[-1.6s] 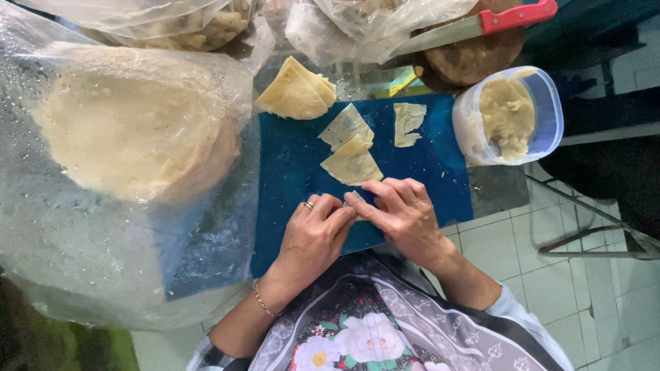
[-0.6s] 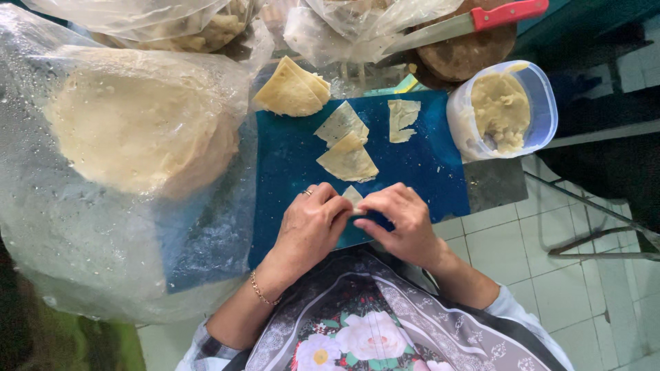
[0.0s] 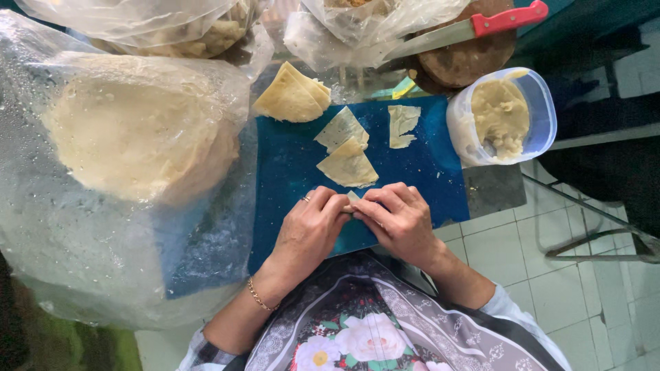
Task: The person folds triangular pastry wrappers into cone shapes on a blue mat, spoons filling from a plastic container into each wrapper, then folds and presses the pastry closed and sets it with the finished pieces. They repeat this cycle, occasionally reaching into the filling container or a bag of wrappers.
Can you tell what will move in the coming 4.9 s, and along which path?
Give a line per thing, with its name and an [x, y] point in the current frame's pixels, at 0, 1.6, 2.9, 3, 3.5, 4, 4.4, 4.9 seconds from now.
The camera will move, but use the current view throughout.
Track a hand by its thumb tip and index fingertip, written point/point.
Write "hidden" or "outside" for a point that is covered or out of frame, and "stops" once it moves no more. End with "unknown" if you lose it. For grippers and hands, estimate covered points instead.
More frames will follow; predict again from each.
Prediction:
small white plastic spoon: hidden hidden [362, 162] [365, 164] [370, 156] outside outside hidden
left hand: [345, 216]/[343, 208] [327, 200]/[329, 170] [332, 199]/[335, 163] [337, 198]/[345, 163] [338, 194]/[345, 165] [325, 172]/[321, 160] [329, 165]/[323, 166] [327, 169]/[322, 169]

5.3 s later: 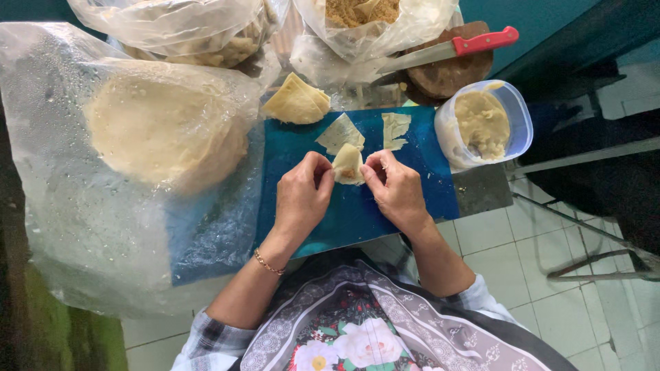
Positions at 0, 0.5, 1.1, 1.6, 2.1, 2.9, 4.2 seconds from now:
triangular pastry wrapper: [349, 166] [350, 192] [349, 186] [346, 188] [347, 188] [350, 190] [352, 195]
left hand: [331, 170]/[326, 169] [335, 204]/[334, 195] [342, 216]/[348, 199] [343, 208]/[345, 201] [341, 201]/[340, 200] [348, 203]/[342, 204] [347, 218]/[352, 200]
right hand: [363, 167]/[370, 165] [362, 198]/[365, 192] [355, 218]/[354, 196] [353, 203]/[354, 197] [355, 211]/[354, 199] [356, 205]/[359, 198] [396, 190]/[381, 179]

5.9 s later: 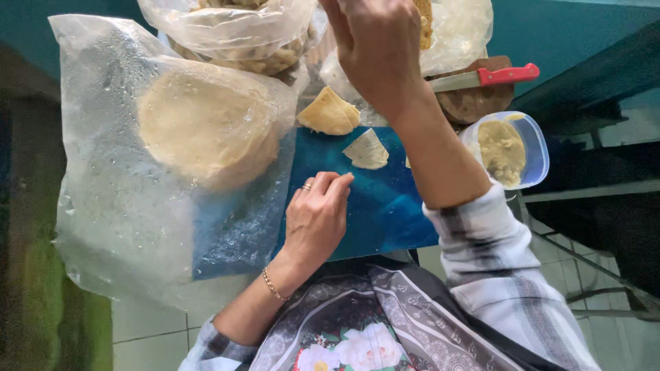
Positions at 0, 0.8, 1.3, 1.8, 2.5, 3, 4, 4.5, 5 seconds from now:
triangular pastry wrapper: [366, 150] [368, 151] [367, 206] stops
small white plastic spoon: hidden [408, 29] hidden hidden hidden hidden [400, 102] [374, 208] [376, 208]
left hand: [345, 192]/[349, 179] [356, 150]/[349, 147] [348, 215]/[343, 215] [350, 215]/[345, 208] [348, 219]/[347, 215] [347, 217]/[346, 213] [341, 213]/[343, 205] [354, 227]/[367, 205] [354, 231]/[365, 212]

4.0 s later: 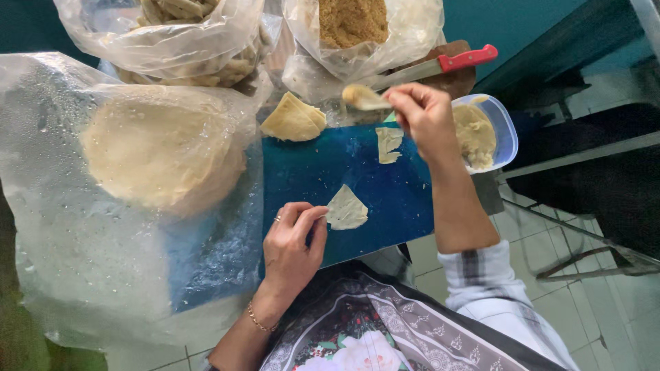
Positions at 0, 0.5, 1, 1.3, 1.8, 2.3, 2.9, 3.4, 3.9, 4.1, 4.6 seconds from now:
small white plastic spoon: [366, 99] [355, 209] [357, 209] [384, 164] [375, 105] [366, 39] stops
left hand: [322, 220]/[322, 211] [337, 231]/[347, 208] [338, 235]/[346, 215] [320, 226]/[326, 212] [318, 221]/[318, 209] [327, 219]/[321, 217] [339, 228]/[337, 216] [333, 222]/[340, 215] [336, 213]/[335, 209] stops
right hand: [394, 99]/[387, 102] [380, 208]/[375, 199] [384, 209]/[379, 199] [411, 156]/[403, 157] [347, 13]/[349, 7] [364, 217]/[371, 209] [355, 223]/[354, 211] [349, 219]/[349, 212] [346, 218]/[347, 209] [345, 206]/[348, 200] [352, 208]/[347, 198]

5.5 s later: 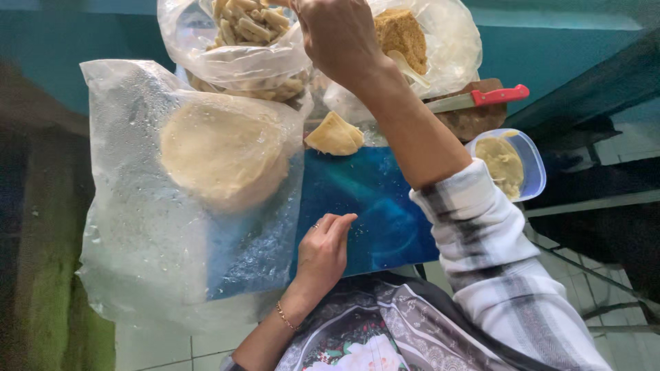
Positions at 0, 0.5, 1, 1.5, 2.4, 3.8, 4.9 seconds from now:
small bunch of pastry wrappers: hidden [333, 128] [356, 106] [348, 191] [358, 222] [340, 231] [352, 232]
triangular pastry wrapper with a small hole: hidden hidden hidden hidden hidden [402, 190] [373, 166]
left hand: [347, 227]/[354, 215] [350, 232]/[358, 219] [341, 216]/[350, 207] [346, 209]/[349, 194] [358, 232]/[355, 226] [332, 237]/[331, 233] [346, 240]/[342, 238]
right hand: [296, 12]/[298, 10] [339, 130]/[341, 127] [373, 97]/[366, 100] [362, 213]/[360, 205] [373, 231]/[373, 225] [409, 188]/[406, 183] [379, 228]/[371, 224]

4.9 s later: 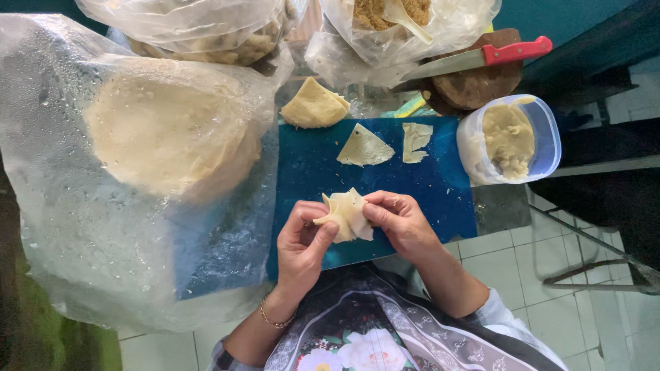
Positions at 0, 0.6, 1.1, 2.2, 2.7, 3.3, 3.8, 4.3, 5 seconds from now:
small bunch of pastry wrappers: [338, 217] [337, 225] [327, 218] [314, 223] [317, 225] [312, 225] [306, 226] [305, 226] [309, 200]
triangular pastry wrapper: [357, 211] [355, 212] [358, 163] [366, 169] [363, 169] [367, 165] stops
triangular pastry wrapper: hidden hidden [346, 215] [340, 217] [342, 217] [339, 218] [340, 219] [340, 209] [371, 211]
left hand: [331, 226]/[327, 224] [338, 222]/[330, 216] [327, 220]/[319, 215] [312, 223]/[300, 221] [317, 224]/[305, 223] [311, 226]/[299, 225] [305, 224]/[293, 223] [302, 224]/[290, 224] [313, 214]/[297, 196]
right hand: [368, 210]/[360, 204] [368, 207]/[360, 201] [376, 178]/[365, 167] [379, 157]/[376, 146] [372, 153]/[368, 147] [351, 205]/[353, 196] [359, 203]/[359, 195] [340, 234]/[345, 223] [384, 207]/[383, 191]

